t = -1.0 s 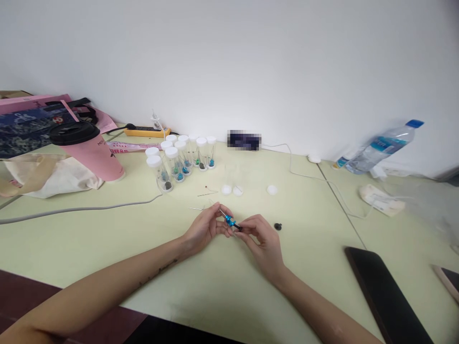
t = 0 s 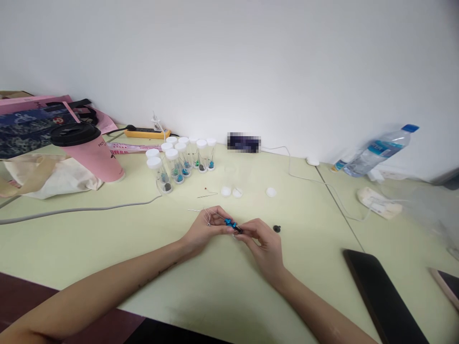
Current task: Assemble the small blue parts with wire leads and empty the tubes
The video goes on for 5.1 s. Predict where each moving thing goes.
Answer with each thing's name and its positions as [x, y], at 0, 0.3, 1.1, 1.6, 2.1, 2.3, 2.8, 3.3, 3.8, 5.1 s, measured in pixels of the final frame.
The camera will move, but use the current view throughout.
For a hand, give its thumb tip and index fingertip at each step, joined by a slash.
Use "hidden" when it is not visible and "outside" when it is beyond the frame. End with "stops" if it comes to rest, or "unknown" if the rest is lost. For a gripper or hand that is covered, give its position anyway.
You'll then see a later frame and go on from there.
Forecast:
small blue part with wire lead and black knob: [231, 224] [231, 224] [228, 218] [231, 222] [231, 223] [231, 223] [225, 212] [229, 221] stops
left hand: [234, 230]/[230, 222] [234, 230]/[230, 222] [233, 224]/[228, 216] [234, 228]/[229, 220] [234, 229]/[229, 221] [235, 229]/[229, 221] [228, 217]/[223, 211] [232, 226]/[227, 218] stops
right hand: [240, 234]/[238, 231] [240, 233]/[243, 228] [241, 231]/[241, 219] [241, 232]/[238, 226] [243, 229]/[237, 230] [242, 229]/[236, 231] [255, 223]/[247, 217] [243, 234]/[238, 221] [248, 234]/[239, 221] [253, 234]/[240, 221]

